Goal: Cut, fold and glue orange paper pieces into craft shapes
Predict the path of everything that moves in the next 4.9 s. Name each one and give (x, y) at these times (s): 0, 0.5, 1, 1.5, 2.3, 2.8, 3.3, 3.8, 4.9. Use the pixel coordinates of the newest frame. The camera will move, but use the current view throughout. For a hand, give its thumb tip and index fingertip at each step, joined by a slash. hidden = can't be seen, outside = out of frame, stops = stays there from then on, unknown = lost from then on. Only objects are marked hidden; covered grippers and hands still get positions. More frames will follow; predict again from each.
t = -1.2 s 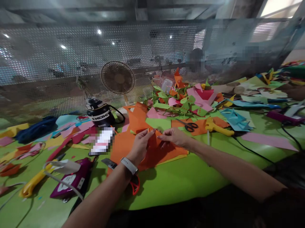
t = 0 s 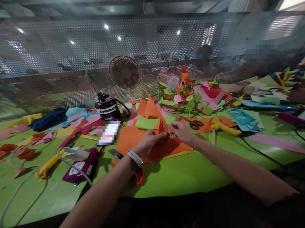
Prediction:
folded orange paper piece: (157, 118) (166, 112) (158, 116) (168, 118) (173, 113) (162, 111) (146, 115) (158, 124) (158, 121)
left hand: (170, 134)/(168, 134) (167, 132)/(167, 134) (167, 130)/(164, 133) (172, 138)/(169, 141) (164, 129)/(159, 130) (149, 119)/(149, 120) (148, 118)/(147, 121) (159, 127)/(157, 129) (159, 123)/(158, 127)
right hand: (163, 127)/(170, 131) (170, 119)/(175, 124) (164, 128)/(171, 132) (168, 124)/(174, 126) (171, 118)/(174, 120) (177, 114)/(177, 116) (175, 117)/(171, 120) (170, 139)/(158, 139) (164, 133)/(167, 136)

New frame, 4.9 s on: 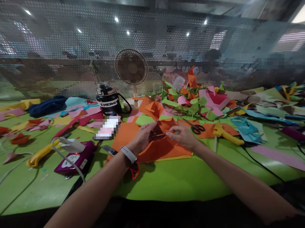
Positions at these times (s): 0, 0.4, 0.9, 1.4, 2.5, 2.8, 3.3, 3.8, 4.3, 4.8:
folded orange paper piece: (161, 121) (161, 121) (162, 121) (160, 121) (157, 118) (157, 118) (157, 121) (154, 124) stops
left hand: (161, 123)/(160, 127) (167, 130)/(164, 132) (165, 131)/(163, 132) (165, 129)/(162, 133) (163, 124)/(162, 123) (164, 125)/(162, 125) (166, 128)/(165, 129) stops
right hand: (165, 134)/(168, 138) (165, 133)/(167, 138) (165, 133)/(168, 138) (165, 133)/(169, 138) (165, 129)/(169, 128) (166, 126)/(167, 134) (171, 121)/(175, 131) (169, 128)/(172, 132) (169, 127)/(171, 131) (169, 125)/(170, 134)

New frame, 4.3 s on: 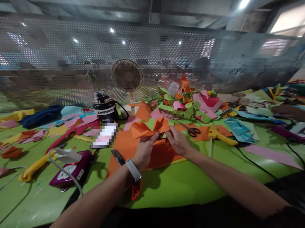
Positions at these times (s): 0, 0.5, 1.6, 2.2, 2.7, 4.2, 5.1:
folded orange paper piece: (151, 129) (151, 130) (156, 132) (161, 136) (162, 143) (158, 146) (158, 131)
left hand: (163, 133)/(161, 133) (162, 132)/(160, 134) (165, 136)/(164, 137) (158, 129)/(156, 132) (158, 144)/(154, 147) (158, 142)/(158, 142) unknown
right hand: (166, 132)/(168, 135) (166, 130)/(168, 138) (169, 125)/(173, 138) (164, 134)/(169, 146) (179, 117)/(175, 125) (163, 135)/(167, 141) (169, 126)/(177, 134)

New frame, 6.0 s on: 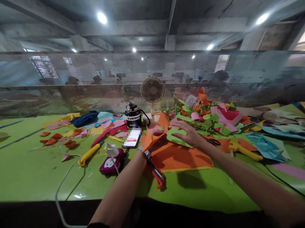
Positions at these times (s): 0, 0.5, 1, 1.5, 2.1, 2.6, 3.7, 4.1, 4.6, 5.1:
folded orange paper piece: (156, 136) (160, 130) (164, 143) (159, 131) (160, 140) (161, 138) (157, 128) (160, 134) (159, 136) (160, 137)
large folded green paper sheet: (177, 136) (176, 137) (175, 136) (181, 129) (179, 127) (181, 126) (186, 100) (172, 114) (169, 120) (168, 122)
small orange paper square: (163, 120) (163, 120) (163, 120) (163, 120) (164, 121) (164, 121) (176, 109) (177, 104) (171, 108) (170, 108)
left hand: (164, 132)/(162, 134) (146, 117)/(148, 118) (155, 140)/(148, 143) (152, 132)/(146, 136) (153, 138)/(149, 141) (151, 137)/(147, 140) (150, 133)/(147, 135) (150, 134)/(148, 135) (149, 132)/(148, 133) (150, 134)/(148, 137)
right hand: (173, 135)/(169, 128) (175, 130)/(177, 134) (178, 131)/(176, 135) (176, 140)/(175, 139) (180, 137)/(178, 136) (179, 137)/(176, 135) (199, 105)/(194, 100) (180, 123)/(173, 117) (171, 130)/(168, 126) (167, 133)/(170, 136)

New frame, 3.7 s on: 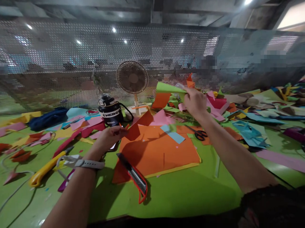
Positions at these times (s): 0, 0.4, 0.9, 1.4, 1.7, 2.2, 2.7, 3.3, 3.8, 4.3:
folded orange paper piece: (138, 125) (142, 132) (143, 134) (144, 135) (145, 135) stops
large folded green paper sheet: (172, 89) (157, 106) (154, 114) (153, 116) stops
small orange paper square: (162, 100) (163, 94) (157, 100) (155, 100) (153, 100) (157, 107) (159, 114) stops
green paper strip: hidden hidden hidden hidden hidden hidden (185, 121) (185, 123) (175, 127) (141, 125)
left hand: (129, 133)/(128, 134) (130, 134)/(128, 135) (130, 131)/(129, 131) (131, 132)/(129, 136) (133, 133)/(132, 135) (125, 129)/(125, 129) (131, 130)/(130, 132) (128, 128)/(127, 131) (146, 138)/(144, 124) (137, 130)/(136, 130)
right hand: (187, 95)/(182, 89) (167, 116)/(160, 109) (157, 125)/(153, 121) (153, 129)/(156, 131) (155, 128)/(157, 131) (170, 125)/(168, 124) (191, 128)/(189, 130) (192, 134)/(191, 135) (186, 119)/(185, 120) (164, 190)/(154, 161)

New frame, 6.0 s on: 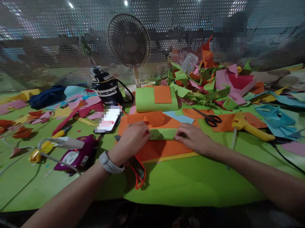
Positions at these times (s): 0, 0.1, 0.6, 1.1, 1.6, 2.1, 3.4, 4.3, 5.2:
green paper strip: (163, 134) (163, 134) (166, 134) (166, 134) (169, 134) (168, 133) (162, 135) (168, 136) (173, 133)
left hand: (153, 133)/(151, 136) (160, 137)/(159, 132) (181, 178)/(176, 138) (180, 176)/(174, 138) (177, 176)/(173, 140) (178, 175)/(173, 140) (162, 166)/(159, 138) (166, 158)/(157, 141) (174, 143)/(159, 145)
right hand: (176, 137)/(178, 140) (176, 137)/(178, 140) (176, 136)/(178, 139) (176, 137)/(178, 139) (185, 133)/(184, 130) (170, 163)/(171, 137) (160, 140)/(171, 144) (176, 139)/(189, 143) (172, 142)/(184, 145)

